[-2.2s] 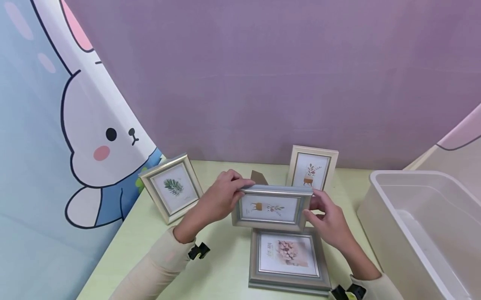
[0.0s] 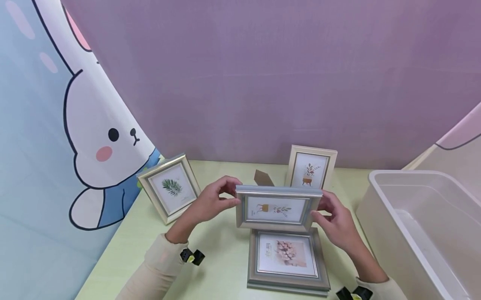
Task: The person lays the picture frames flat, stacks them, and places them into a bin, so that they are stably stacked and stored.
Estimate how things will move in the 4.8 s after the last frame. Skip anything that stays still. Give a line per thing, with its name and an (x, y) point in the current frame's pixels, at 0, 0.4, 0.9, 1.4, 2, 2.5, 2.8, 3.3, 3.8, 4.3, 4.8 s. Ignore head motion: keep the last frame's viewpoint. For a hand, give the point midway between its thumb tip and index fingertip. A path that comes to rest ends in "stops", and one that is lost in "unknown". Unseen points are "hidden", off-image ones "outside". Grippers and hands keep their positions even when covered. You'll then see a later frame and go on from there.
gray picture frame with potted plant print: (276, 208) (275, 211) (272, 215) (272, 215) (275, 210) (275, 211) (275, 214) (280, 225) (284, 239) (286, 249) (288, 252)
left hand: (240, 195) (240, 190) (236, 189) (238, 189) (240, 193) (239, 196) (240, 194) (245, 201) (251, 213) (253, 223) (255, 226)
right hand: (312, 202) (312, 205) (308, 206) (310, 206) (312, 204) (311, 205) (312, 205) (312, 207) (313, 219) (312, 229) (315, 237)

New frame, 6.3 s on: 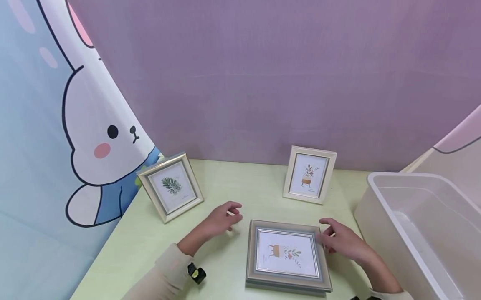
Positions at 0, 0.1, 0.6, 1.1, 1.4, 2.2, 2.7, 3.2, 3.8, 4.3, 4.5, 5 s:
left hand: (240, 211) (235, 206) (202, 184) (158, 177) (137, 184) (133, 207) (155, 208) (159, 209) (160, 210) (161, 210) (161, 209) (159, 206)
right hand: (316, 230) (315, 225) (302, 205) (285, 188) (268, 178) (228, 162) (200, 168) (192, 166) (189, 166) (190, 164) stops

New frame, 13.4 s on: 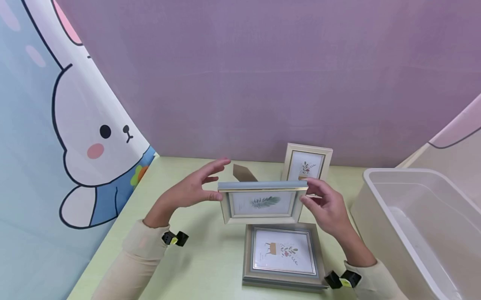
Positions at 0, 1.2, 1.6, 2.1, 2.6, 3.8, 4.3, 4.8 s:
gold picture frame with green leaf print: (262, 202) (262, 203) (264, 198) (264, 198) (266, 199) (280, 221) (281, 236) (284, 245)
left hand: (227, 179) (228, 180) (228, 179) (228, 183) (230, 184) (245, 195) (246, 209) (249, 218)
right hand: (302, 191) (302, 190) (304, 187) (304, 188) (307, 188) (309, 194) (308, 210) (310, 219)

